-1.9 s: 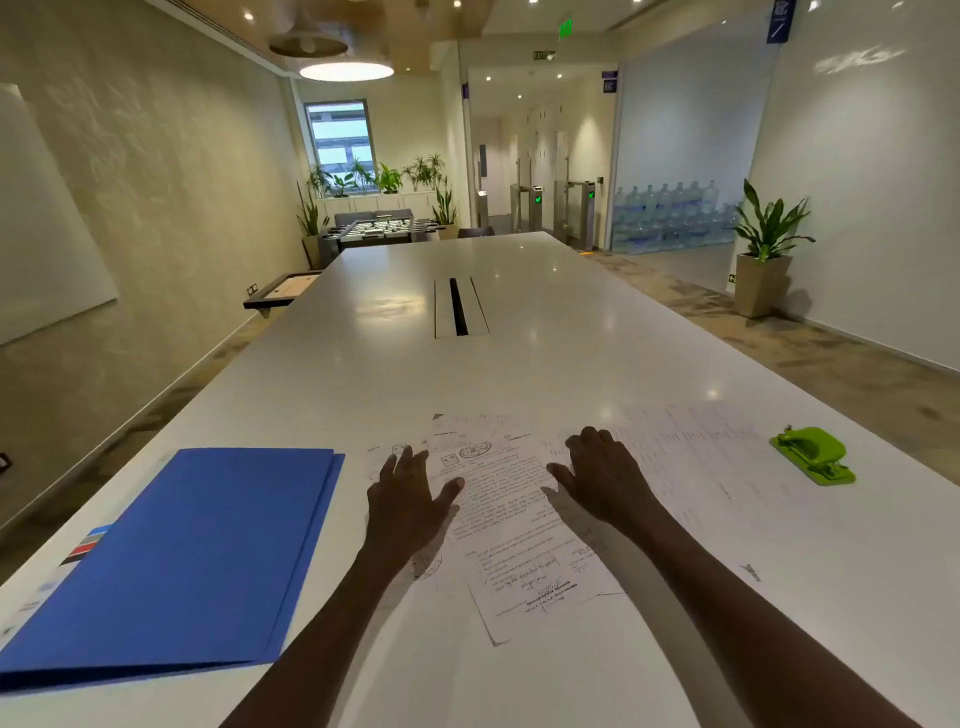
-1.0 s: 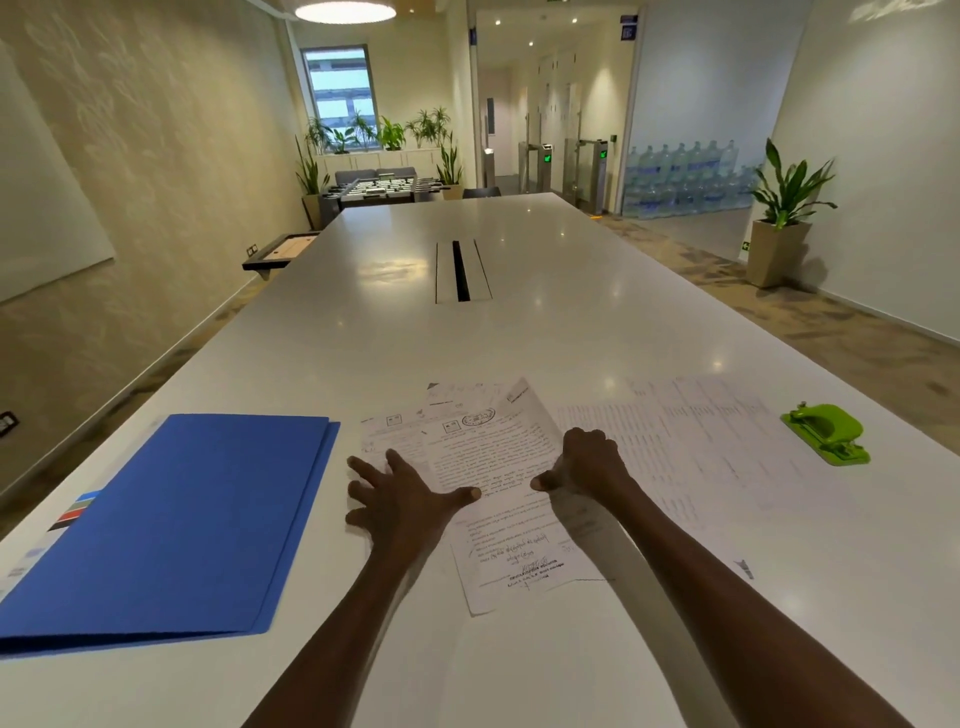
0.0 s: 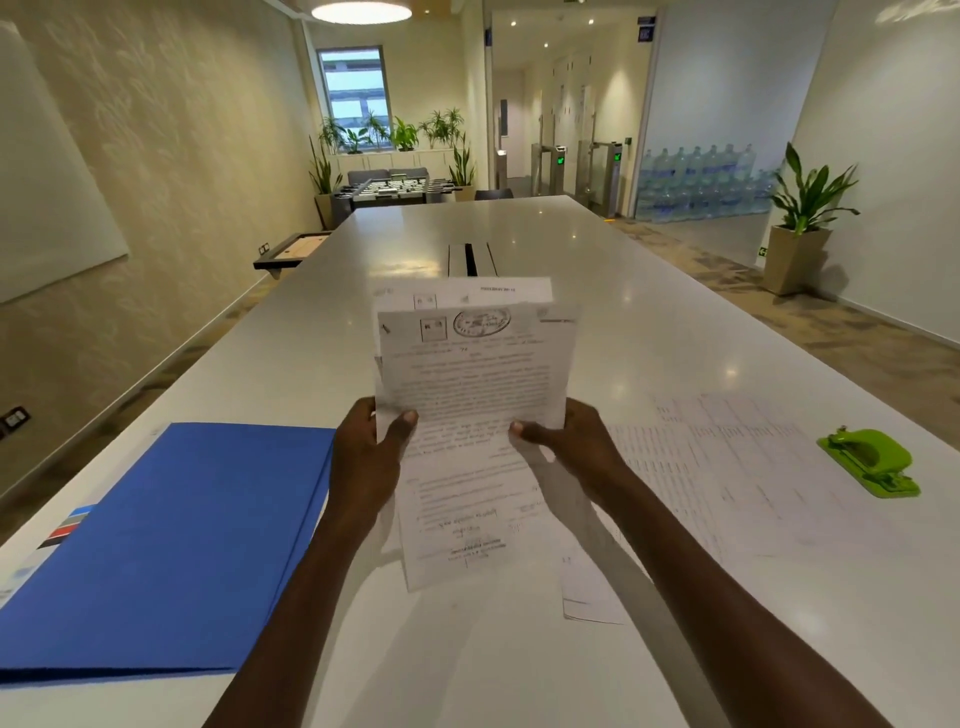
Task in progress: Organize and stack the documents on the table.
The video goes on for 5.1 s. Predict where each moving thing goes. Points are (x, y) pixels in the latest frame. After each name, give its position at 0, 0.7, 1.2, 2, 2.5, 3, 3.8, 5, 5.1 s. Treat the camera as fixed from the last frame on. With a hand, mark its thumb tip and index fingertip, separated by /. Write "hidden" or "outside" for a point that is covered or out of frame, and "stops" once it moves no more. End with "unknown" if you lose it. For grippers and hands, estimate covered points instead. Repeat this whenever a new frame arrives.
stack of printed documents: (471, 428) (479, 368) (490, 374) (486, 392) (433, 365) (425, 380) (530, 377) (453, 374) (452, 371)
sheet with dense printed table: (660, 483) (660, 483) (660, 483) (659, 509) (673, 484) (650, 394) hidden hidden hidden
form sheet with dark corner: hidden hidden hidden hidden hidden (746, 534) (746, 534) (593, 445) (590, 461)
left hand: (409, 410)/(399, 404) (433, 409)/(414, 400) (445, 418)/(425, 394) (448, 428)/(430, 407) (398, 402)/(384, 383) (431, 421)/(428, 402) (469, 380)/(471, 365) (409, 392)/(394, 374) (408, 391)/(393, 373)
right hand: (513, 429)/(522, 406) (534, 404)/(540, 385) (567, 426)/(583, 422) (634, 503)/(694, 488) (692, 407)/(694, 388) (689, 319)/(692, 299) (608, 365)/(615, 374) (544, 507)/(546, 498) (571, 500)/(578, 502)

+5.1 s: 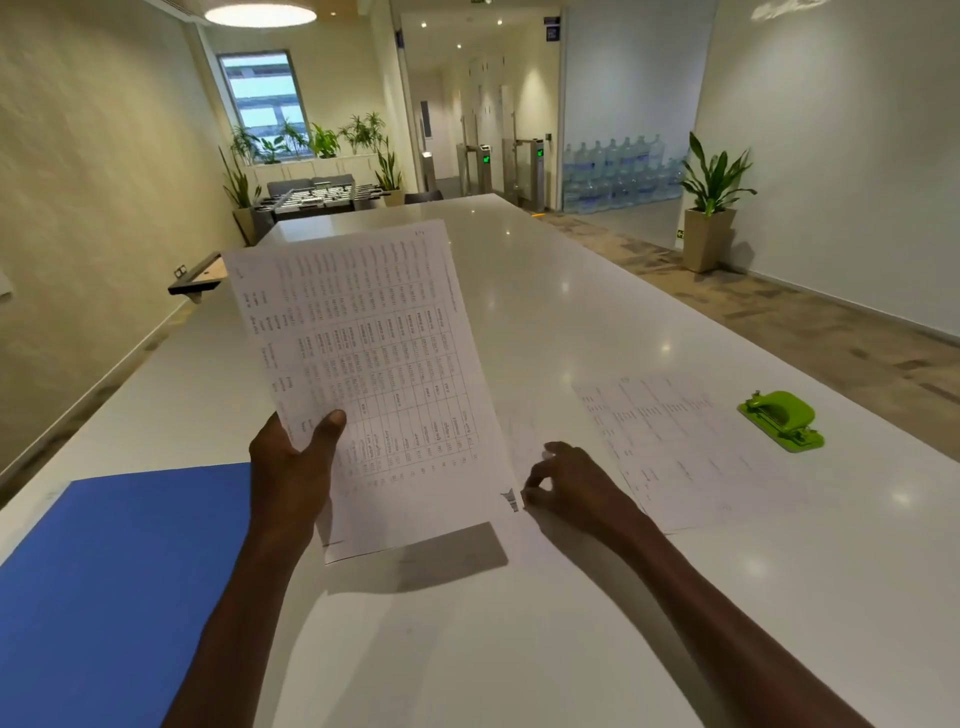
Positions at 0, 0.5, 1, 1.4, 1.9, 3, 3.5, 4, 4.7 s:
stack of printed documents: (381, 387) (399, 382) (403, 385) (426, 381) (432, 381) (406, 390) (413, 418) (429, 465) (487, 408)
form sheet with dark corner: (533, 458) (549, 447) (566, 451) (632, 455) (619, 465) (616, 448) (608, 336) (599, 222) hidden
sheet with faint handwritten table: (682, 447) (682, 447) (682, 447) hidden hidden hidden (679, 412) (489, 385) hidden
left hand: (335, 414)/(318, 397) (356, 410)/(339, 392) (361, 411)/(342, 393) (382, 406)/(362, 390) (388, 403)/(369, 388) (362, 411)/(344, 398) (370, 428)/(355, 415) (413, 439)/(405, 423) (391, 392)/(417, 392)
right hand: (519, 500)/(526, 500) (545, 491)/(560, 481) (593, 460)/(616, 440) (690, 458)/(724, 446) (671, 462)/(706, 446) (676, 457)/(685, 439) (681, 327)/(690, 318) (619, 307)/(612, 282) (561, 416)/(553, 398)

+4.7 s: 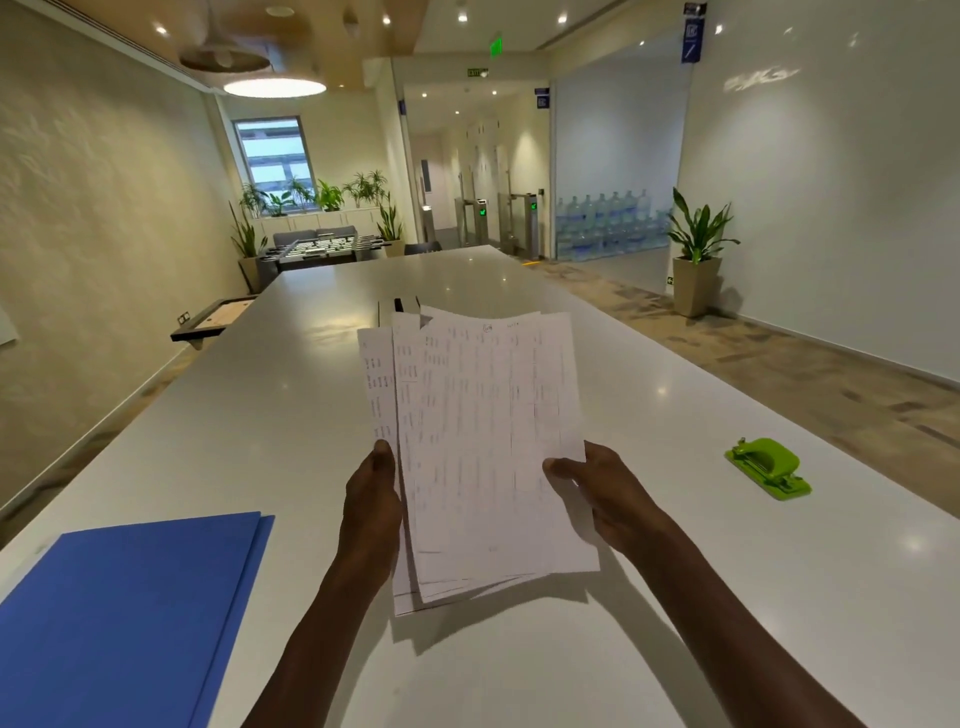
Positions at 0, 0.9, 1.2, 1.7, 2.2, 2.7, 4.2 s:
stack of printed documents: (477, 458) (475, 447) (472, 412) (463, 415) (460, 431) (482, 415) (496, 463)
left hand: (383, 443)/(409, 443) (436, 455)/(413, 438) (426, 426)/(403, 411) (425, 430)/(397, 420) (443, 470)/(409, 451) (429, 453)/(400, 426) (436, 508)/(415, 500)
right hand: (549, 465)/(541, 448) (532, 454)/(537, 433) (526, 429)/(535, 399) (514, 437)/(524, 403) (511, 468)/(520, 438) (538, 404)/(617, 329) (567, 498)/(577, 480)

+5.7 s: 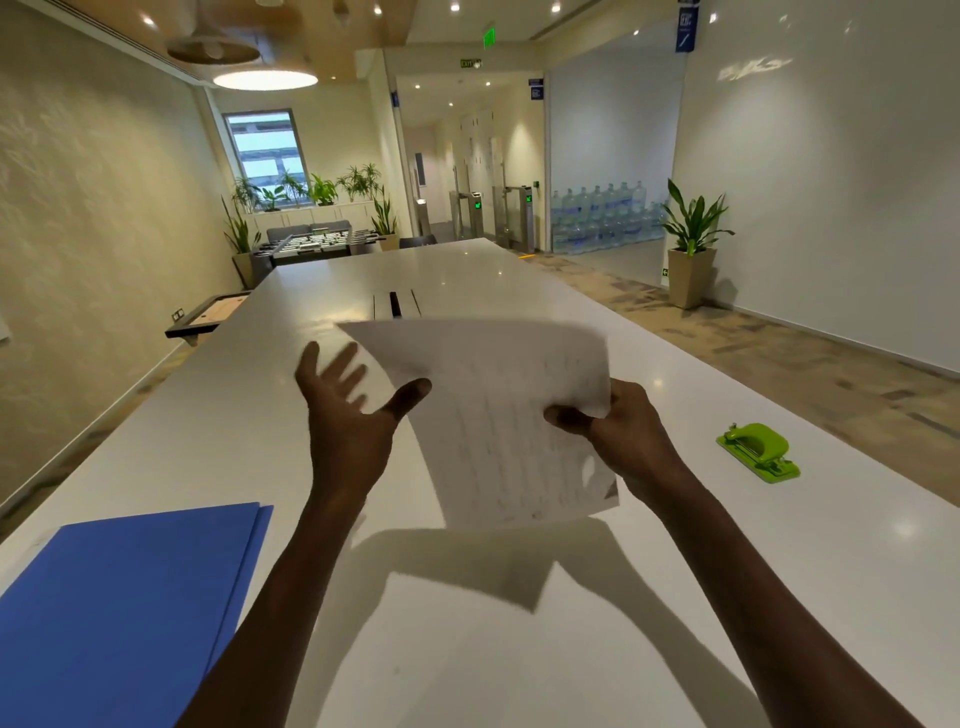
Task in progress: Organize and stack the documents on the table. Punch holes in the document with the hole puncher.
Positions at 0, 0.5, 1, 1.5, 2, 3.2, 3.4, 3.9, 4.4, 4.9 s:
stack of printed documents: (507, 420) (502, 386) (496, 423) (506, 408) (510, 463) (520, 423) (524, 417) (550, 419) (633, 466) (671, 477)
left hand: (426, 387)/(333, 340) (471, 411)/(454, 404) (479, 464)/(454, 454) (463, 456)/(443, 439) (448, 432)/(461, 431) (502, 455)/(470, 439) (512, 458)/(476, 441) (546, 463)/(521, 451) (579, 466)/(585, 458) (612, 485)/(615, 479)
right hand: (548, 411)/(552, 393) (542, 416)/(553, 406) (533, 468)/(551, 457) (555, 434)/(600, 386) (522, 395)/(491, 355) (561, 447)/(567, 428) (566, 464)/(573, 442) (612, 457)/(618, 434) (691, 479)/(706, 446) (776, 416)/(773, 422)

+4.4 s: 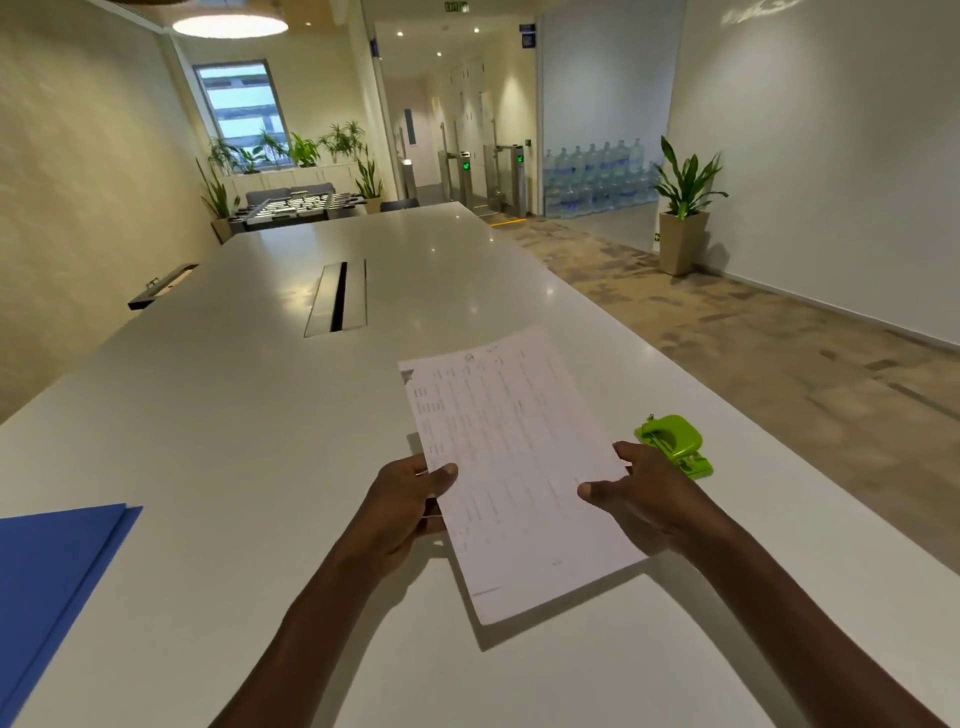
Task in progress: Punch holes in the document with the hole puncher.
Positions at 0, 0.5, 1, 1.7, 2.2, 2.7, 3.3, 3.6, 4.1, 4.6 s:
stack of printed documents: (518, 468) (564, 479) (594, 485) (615, 501) (621, 494) (624, 504) stops
left hand: (451, 470)/(463, 460) (496, 488)/(505, 480) (526, 488)/(535, 481) (550, 488)/(558, 486) (555, 482)/(559, 477) stops
right hand: (577, 484)/(608, 443) (688, 410)/(687, 415) (676, 428)/(687, 427) (675, 425)/(686, 426) (673, 428)/(688, 429) (678, 432)/(701, 441) (679, 445)/(701, 443) (693, 440)/(692, 436) (641, 370)/(660, 386) (632, 375)/(633, 378)

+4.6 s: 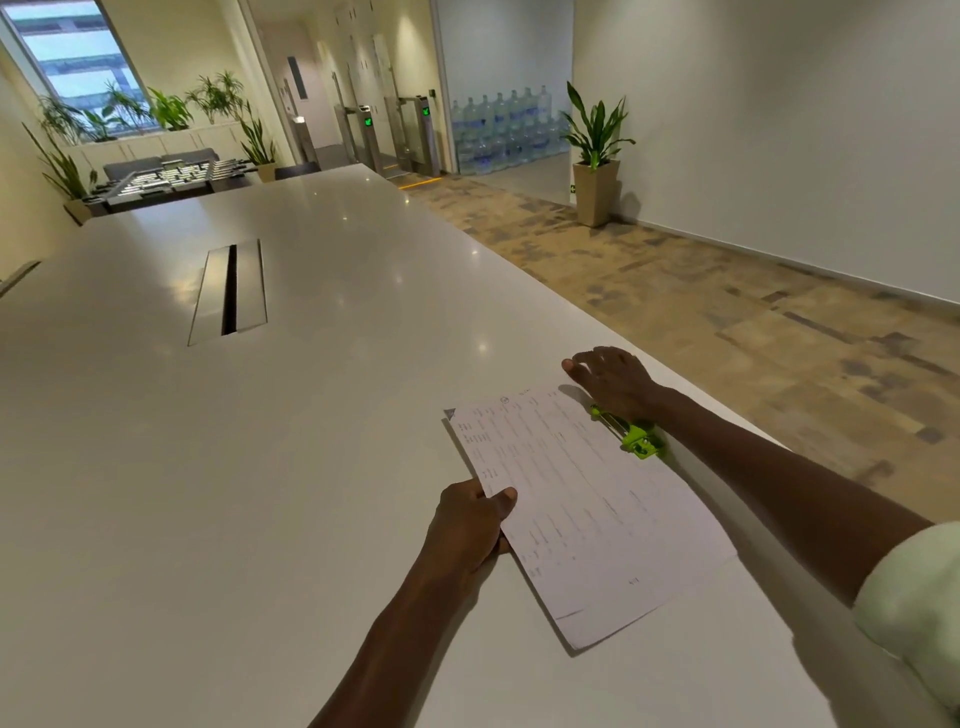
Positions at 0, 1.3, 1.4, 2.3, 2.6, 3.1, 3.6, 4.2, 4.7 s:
stack of printed documents: (582, 507) (573, 502) (569, 505) (442, 452) (398, 435) (391, 511) (334, 533) (305, 458) (331, 566)
left hand: (511, 494)/(513, 484) (501, 499)/(506, 487) (497, 503)/(503, 489) (372, 480)/(374, 454) (319, 472)/(327, 449) (279, 523)/(287, 509) (232, 560)/(239, 547) (210, 573)/(208, 556) (228, 620)/(222, 609)
right hand: (574, 356)/(574, 356) (564, 368)/(584, 373) (564, 366)/(584, 374) (530, 384)/(537, 408) (510, 380)/(504, 400) (483, 442)/(491, 466) (437, 478)/(441, 503) (423, 485)/(418, 459) (438, 568)/(429, 536)

